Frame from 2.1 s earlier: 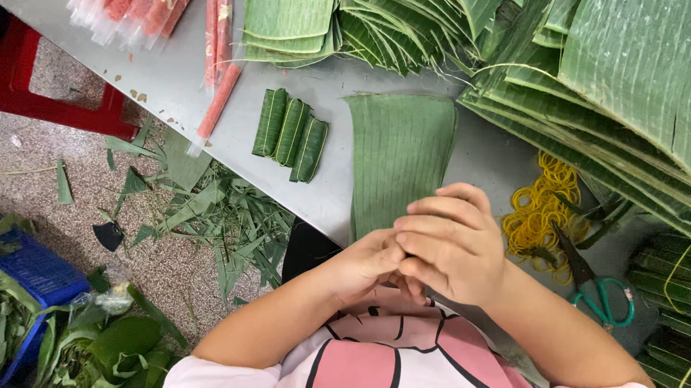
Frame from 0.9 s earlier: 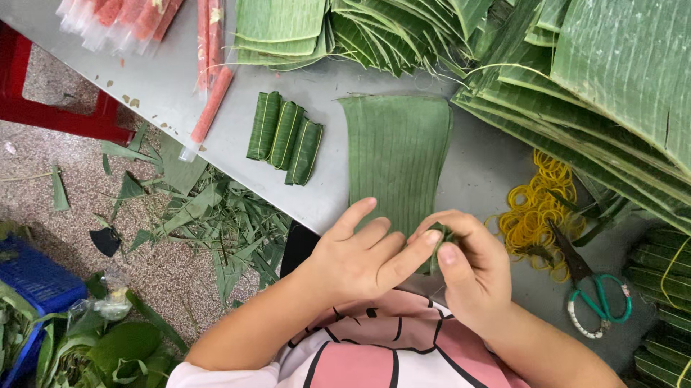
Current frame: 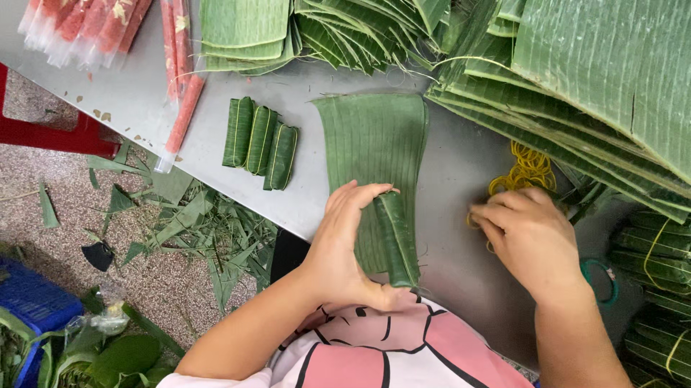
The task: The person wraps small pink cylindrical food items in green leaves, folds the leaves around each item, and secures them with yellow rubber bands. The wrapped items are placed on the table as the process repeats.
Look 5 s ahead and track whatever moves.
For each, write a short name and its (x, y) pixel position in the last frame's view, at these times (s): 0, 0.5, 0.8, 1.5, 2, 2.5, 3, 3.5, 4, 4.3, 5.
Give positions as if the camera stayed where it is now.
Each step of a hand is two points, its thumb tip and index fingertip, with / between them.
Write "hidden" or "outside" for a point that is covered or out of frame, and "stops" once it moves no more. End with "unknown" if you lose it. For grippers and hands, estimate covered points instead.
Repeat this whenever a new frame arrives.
small banana leaf parcel: (396, 239) (385, 269) (383, 254) (295, 190) (366, 229) (383, 263) (252, 172) (235, 161) stops
yellow rubber band: (473, 219) (414, 222) (391, 229) (353, 225) (365, 236) (411, 263) (252, 172) (244, 159) stops
large banana leaf sheet: (608, 71) (608, 71) (608, 71) (608, 71) (608, 71) (608, 71) (608, 71) (440, 107) (392, 116) (369, 125) outside
left hand: (402, 295)/(384, 189) (359, 325)/(402, 217) (380, 290)/(374, 204) (330, 237)/(322, 157) (396, 273)/(344, 190) (381, 325)/(393, 215) (267, 208)/(230, 131) (316, 180)/(320, 135) (318, 158)/(333, 145) (230, 130)/(258, 113) outside
right hand: (477, 221)/(475, 210) (416, 233)/(407, 225) (419, 256)/(411, 250) (404, 314)/(409, 304) (405, 254)/(368, 227) (420, 231)/(408, 231) (506, 145)/(529, 116) (395, 246)/(400, 241) (439, 208)/(425, 204) (465, 200)/(452, 218) (664, 203)/(630, 221)

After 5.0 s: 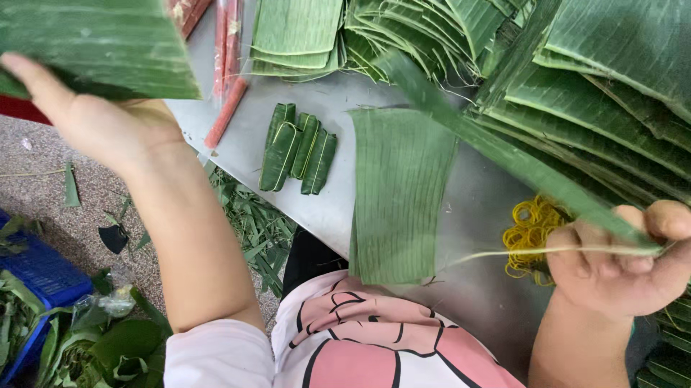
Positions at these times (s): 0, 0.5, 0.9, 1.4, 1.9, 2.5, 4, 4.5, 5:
large banana leaf sheet: (103, 48) (362, 127) (427, 138) (389, 138) (246, 187) (414, 148) (384, 211) (390, 157) (454, 193)
long banana leaf strip: hidden hidden hidden hidden hidden hidden (612, 79) (652, 115) (608, 70)
left hand: (16, 66)/(27, 14) (348, 140)/(355, 135) (371, 167)/(383, 146) (325, 144)/(346, 125) (149, 108)/(193, 126) (393, 223)/(406, 211) (385, 229)/(405, 211) (402, 239)/(404, 216) (420, 295)/(437, 244)
right hand: outside/(659, 247) (541, 250)/(471, 258) (427, 236)/(411, 224) (488, 230)/(474, 205) (637, 235)/(567, 239) (427, 248)/(408, 240) (642, 144)/(661, 110) (668, 155)/(673, 153) (533, 203)/(506, 192)

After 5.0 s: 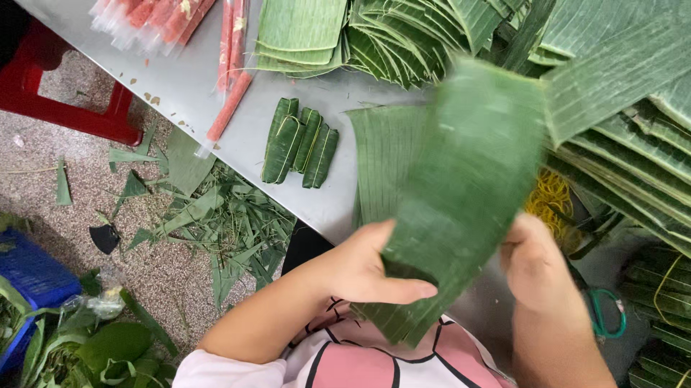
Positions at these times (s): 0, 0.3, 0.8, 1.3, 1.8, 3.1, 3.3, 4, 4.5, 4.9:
large banana leaf sheet: (459, 194) (415, 266) (392, 286) (429, 178) (407, 191) (410, 193) (410, 194) (413, 184) (414, 167) (412, 204)
pink food stick in plastic: (228, 109) (228, 109) (228, 109) (228, 109) (235, 97) (414, 220) (412, 221) hidden hidden hidden
rectangular banana leaf wrapper: (387, 162) (387, 162) (387, 162) (387, 162) (387, 162) (387, 162) (387, 162) (387, 162) (422, 211) (424, 164)
left hand: (422, 294)/(440, 245) (412, 224)/(429, 219) (417, 262)/(423, 251) (291, 124)/(284, 110) (238, 111)/(224, 87) (387, 227)/(377, 229) (397, 244)/(391, 228) (402, 232)/(407, 214) (375, 267)/(396, 255) (386, 262)/(399, 248)
right hand: (536, 207)/(509, 196) (448, 251)/(454, 218) (411, 251)/(431, 237) (442, 230)/(434, 210) (390, 251)/(391, 223) (432, 223)/(442, 224) (425, 238)/(423, 220) (421, 229)/(420, 206) (421, 206)/(415, 186) (423, 248)/(417, 221)

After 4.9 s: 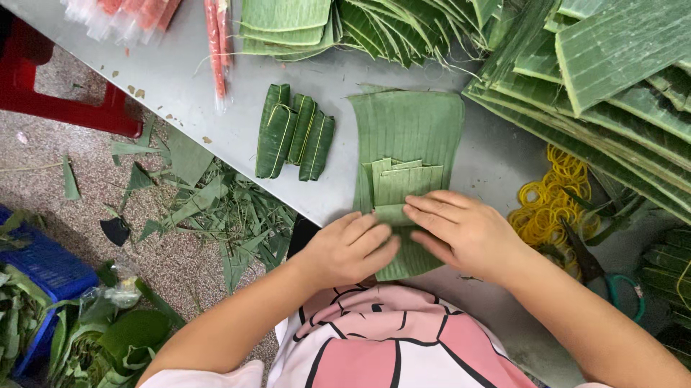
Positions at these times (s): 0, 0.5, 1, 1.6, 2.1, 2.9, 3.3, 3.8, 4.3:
large banana leaf sheet: (406, 192) (414, 165) hidden hidden hidden hidden hidden hidden hidden
rectangular banana leaf wrapper: (406, 151) (407, 162) (402, 189) (405, 179) (404, 159) (395, 162) (373, 185) (301, 163) (368, 187)
left hand: (382, 253)/(393, 238) (400, 188)/(394, 175) (393, 223)/(393, 207) (396, 204)/(391, 186) (392, 186)/(392, 158) (392, 180)/(383, 142) (370, 204)/(365, 163) (280, 164)/(299, 142) (352, 178)/(371, 164)
right hand: (419, 237)/(412, 210) (414, 220)/(406, 193) (410, 230)/(413, 206) (412, 204)/(411, 183) (409, 185)/(409, 157) (412, 180)/(411, 133) (442, 182)/(433, 177) outside/(665, 196) (446, 269)/(464, 255)

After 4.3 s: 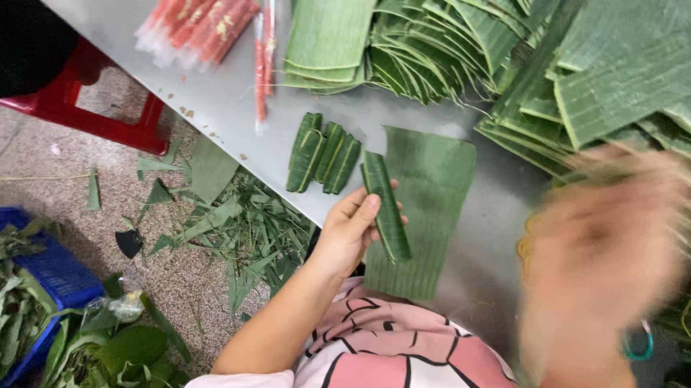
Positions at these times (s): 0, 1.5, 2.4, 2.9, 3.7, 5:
rectangular banana leaf wrapper: (385, 207) (440, 264) (407, 303) (422, 264) (448, 273) (399, 224)
left hand: (373, 197)/(391, 186) (420, 305)/(430, 217) (401, 283)/(444, 260) (411, 316)/(412, 227) (440, 316)/(448, 235) (398, 271)/(384, 196)
right hand: (464, 278)/(480, 266) (432, 295)/(444, 229) (410, 285)/(410, 269) (441, 250)/(441, 223) (503, 234)/(490, 229) (433, 276)/(426, 273)

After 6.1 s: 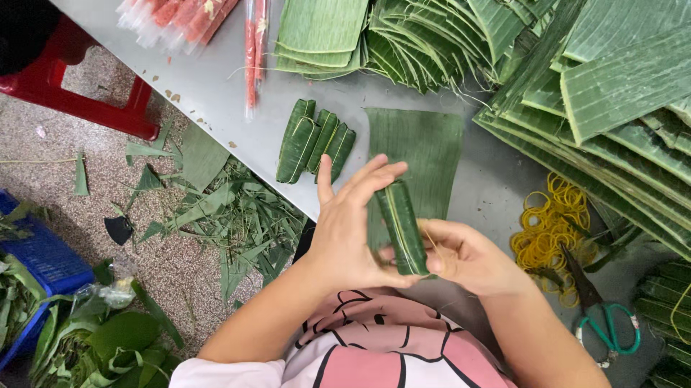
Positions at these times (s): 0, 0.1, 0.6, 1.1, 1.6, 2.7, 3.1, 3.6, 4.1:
long banana leaf strip: (628, 84) (628, 84) (628, 84) (656, 68) (372, 116) (406, 119) (418, 150) (130, 147) (426, 170)
rectangular banana leaf wrapper: (403, 228) (407, 222) (400, 286) (334, 142) stops
yellow rubber band: (402, 230) (394, 224) (425, 287) (335, 128) (326, 143) stops
large banana leaf sheet: (626, 27) (626, 27) (626, 27) (626, 27) (626, 27) (592, 126) (578, 122) (668, 67) (640, 113)
left hand: (418, 277)/(387, 182) (421, 262)/(392, 177) (382, 342)/(418, 236) (323, 190)/(343, 153) (370, 188)/(384, 161) (407, 157)/(437, 163) (432, 187)/(442, 164) (152, 152)/(137, 127) (401, 269)/(423, 265)
right hand: (428, 265)/(387, 227) (420, 263)/(404, 212) (442, 251)/(421, 268) (530, 161)/(571, 128) (507, 181)/(504, 168) (446, 257)/(436, 240) (455, 257)/(440, 216) (639, 223)/(660, 181) (499, 232)/(522, 184)

